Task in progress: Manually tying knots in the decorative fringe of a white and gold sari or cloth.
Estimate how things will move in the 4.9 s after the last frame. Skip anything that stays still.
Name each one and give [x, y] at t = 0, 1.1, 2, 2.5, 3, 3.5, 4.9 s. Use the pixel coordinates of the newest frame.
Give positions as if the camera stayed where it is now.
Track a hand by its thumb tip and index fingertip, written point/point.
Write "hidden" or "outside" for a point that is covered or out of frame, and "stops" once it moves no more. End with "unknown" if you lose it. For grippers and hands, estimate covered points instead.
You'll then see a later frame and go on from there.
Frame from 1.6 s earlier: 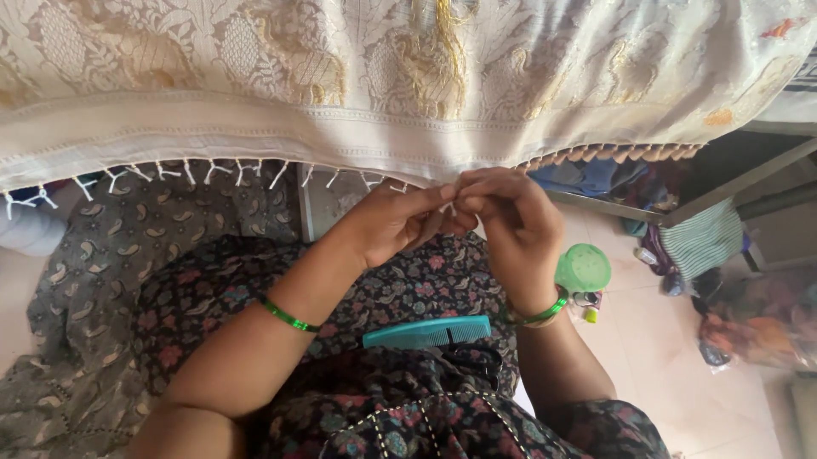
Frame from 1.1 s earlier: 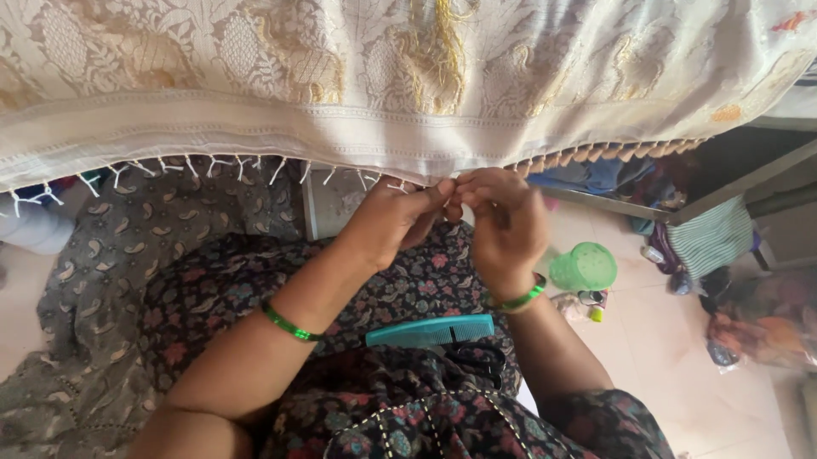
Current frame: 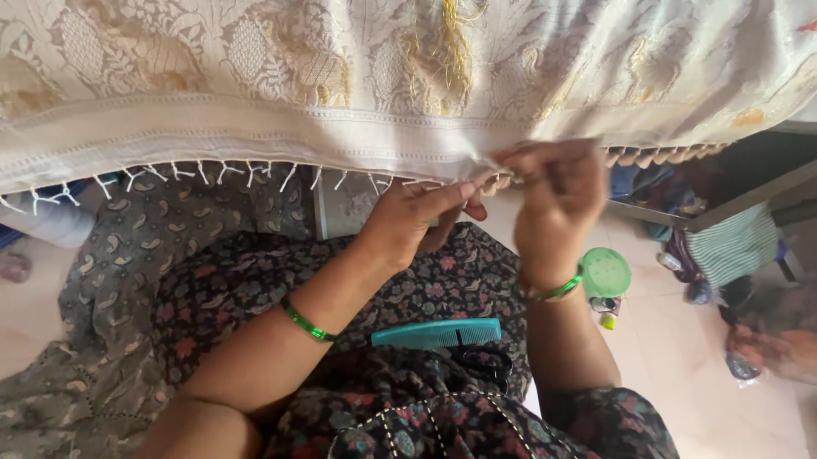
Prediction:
teal plastic comb: [437, 333] [437, 333] [437, 333] [437, 333] [450, 306] [497, 248] [402, 317]
pale pink thread bundle: [492, 177] [532, 233] [431, 196] [441, 225] [430, 212] [425, 222] [452, 206]
left hand: [464, 184]/[476, 195] [446, 214]/[447, 198] [424, 201]/[431, 207] [447, 186]/[459, 193] [445, 180]/[455, 189] [440, 183]/[448, 192] [454, 200]/[455, 197]
right hand: [526, 153]/[540, 152] [690, 228]/[685, 238] [437, 185]/[429, 198] [458, 247]/[462, 241] [450, 319]/[435, 302] [479, 255]/[456, 238] [460, 205]/[439, 206]

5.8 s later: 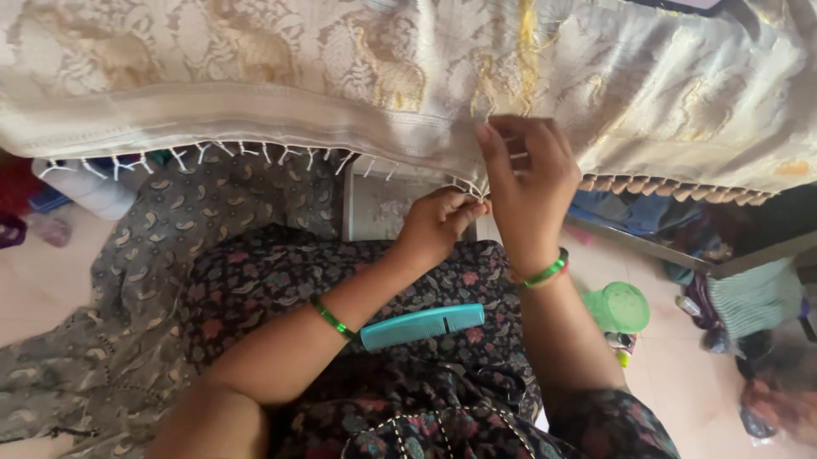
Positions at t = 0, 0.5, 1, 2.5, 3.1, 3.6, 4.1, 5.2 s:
pale pink thread bundle: [479, 212] [472, 228] [455, 236] [465, 218] [466, 227] [456, 221] [446, 261] [463, 224]
thin gold thread: hidden hidden hidden [477, 151] [471, 230] hidden hidden [464, 240]
left hand: [481, 207]/[484, 205] [487, 212]/[490, 221] [473, 210]/[480, 216] [469, 213]/[476, 211] [467, 209]/[476, 210] [454, 200]/[467, 211] [465, 222]/[478, 220] [469, 214]/[470, 223]
right hand: [484, 130]/[490, 124] [502, 148]/[502, 142] [504, 218]/[511, 217] [477, 171]/[474, 164] [473, 270]/[470, 269] [693, 280]/[695, 270] [463, 277]/[452, 231] [499, 223]/[489, 216]

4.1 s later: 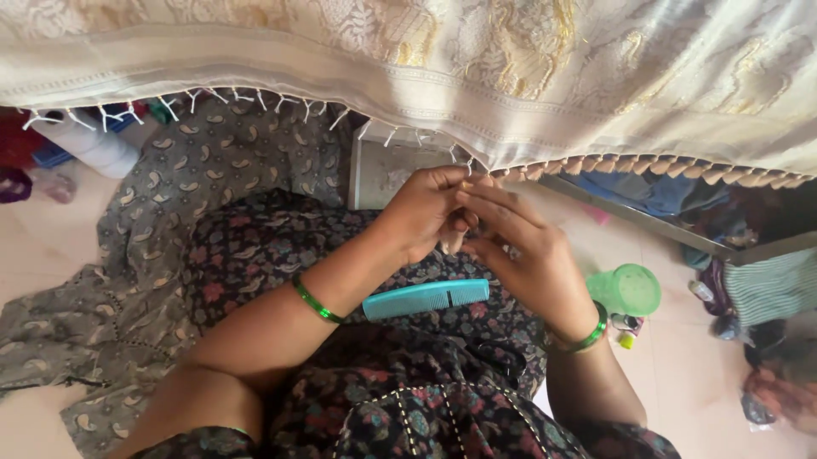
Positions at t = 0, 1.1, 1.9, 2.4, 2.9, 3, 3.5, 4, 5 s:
pale pink thread bundle: [456, 229] [476, 190] [468, 167] [464, 169] [460, 169] [459, 169] [458, 176] [457, 182] [456, 172]
thin gold thread: hidden [476, 207] [477, 158] [483, 154] [475, 162] [475, 163] [475, 168] [475, 172] [478, 159]
left hand: [477, 189]/[491, 187] [482, 179]/[483, 189] [469, 164]/[471, 156] [461, 164]/[460, 161] [462, 173]/[465, 169] [462, 168]/[464, 160] [454, 177]/[462, 166] [459, 183]/[464, 176] [459, 170]/[455, 165]
right hand: [473, 246]/[464, 196] [516, 189]/[505, 181] [465, 143]/[449, 132] [479, 135]/[474, 114] [503, 200]/[484, 192] [491, 191]/[478, 186] [458, 143]/[451, 128] [504, 204]/[492, 193] [479, 104]/[449, 89]

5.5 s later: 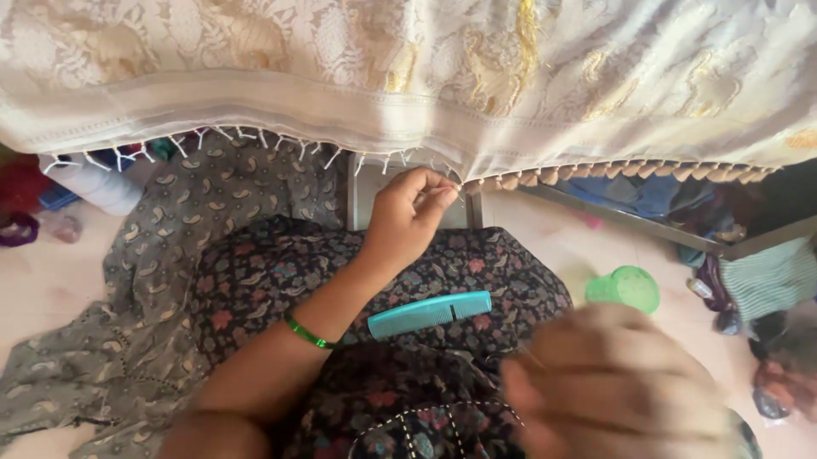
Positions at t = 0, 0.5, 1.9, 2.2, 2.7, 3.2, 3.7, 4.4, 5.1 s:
pale pink thread bundle: [449, 194] [444, 200] [452, 221] [444, 222] [451, 220] [458, 211] stops
left hand: [452, 193]/[446, 190] [449, 195]/[450, 194] [462, 214]/[449, 209] [435, 195]/[436, 198] [454, 199]/[456, 188] [464, 217]/[456, 212] [454, 216]/[455, 209] [449, 201]/[443, 198] [459, 213]/[454, 214]

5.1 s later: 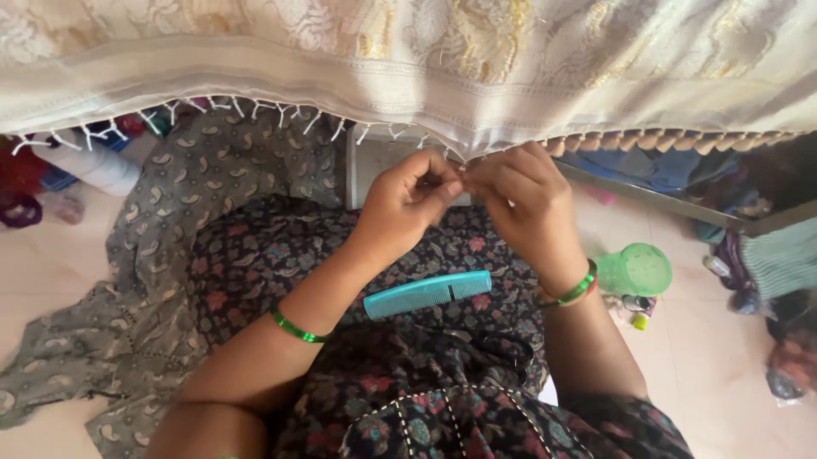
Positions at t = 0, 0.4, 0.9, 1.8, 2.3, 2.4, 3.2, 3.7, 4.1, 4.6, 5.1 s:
pale pink thread bundle: [457, 184] [462, 182] [451, 204] [441, 196] [464, 179] [463, 179] [455, 201] [465, 203] [462, 209] [442, 182] [472, 145]
thin gold thread: hidden [468, 167] [461, 166] [448, 165] hidden hidden hidden [479, 178] [466, 183] [448, 170] [474, 139]
left hand: [459, 190]/[453, 191] [462, 202]/[458, 196] [461, 188]/[473, 158] [429, 149]/[420, 151] [471, 174]/[474, 163] [473, 170]/[466, 165] [470, 174]/[463, 174] [457, 169]/[457, 167] [441, 164]/[444, 164] [439, 196]/[443, 190] [466, 159]/[459, 157]
right hand: [474, 186]/[476, 175] [485, 160]/[492, 158] [470, 197]/[469, 190] [493, 185]/[471, 174] [496, 169]/[495, 163] [491, 160]/[490, 151] [488, 175]/[488, 163] [510, 180]/[515, 176] [490, 188]/[497, 178] [457, 221]/[451, 215] [527, 405]/[508, 368]

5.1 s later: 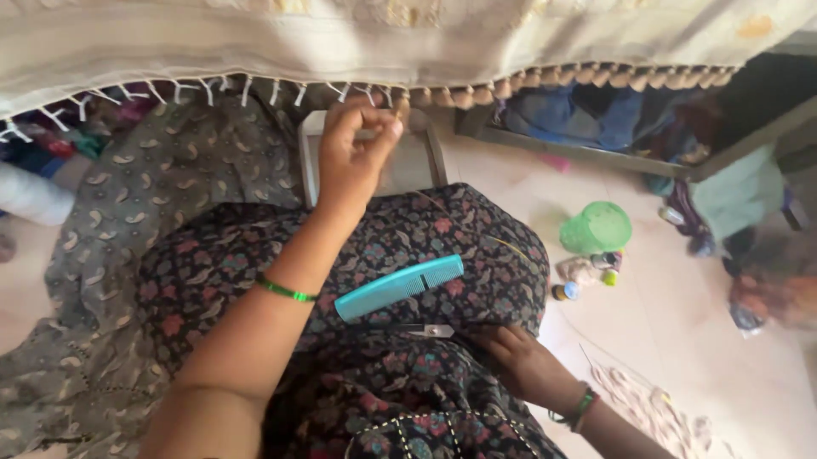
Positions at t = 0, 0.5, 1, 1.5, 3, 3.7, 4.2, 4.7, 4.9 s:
black-handled metal scissors: [449, 333] [514, 303] [464, 210] [472, 212] [468, 151] [464, 210] [436, 314] stops
pale pink thread bundle: [400, 115] [401, 144] [385, 136] [384, 160] [389, 121] [358, 189] [341, 249] [337, 262] [355, 192]
thin gold thread: [400, 108] [394, 125] [375, 129] [381, 129] hidden [334, 401] stops
left hand: [396, 130]/[390, 129] [383, 125]/[376, 132] [365, 143]/[357, 141] [369, 140]/[363, 142] [388, 128]/[400, 135] [359, 170]/[369, 176] [334, 266]/[346, 270] [318, 254]/[333, 257] [320, 192]/[336, 199]
right hand: [501, 368]/[477, 335] [523, 341]/[523, 331] [490, 256]/[495, 260] [486, 265]/[501, 260] [496, 198]/[522, 162] [515, 238]/[516, 224] [458, 277]/[439, 273] [363, 243]/[355, 239] [400, 185]/[388, 172]

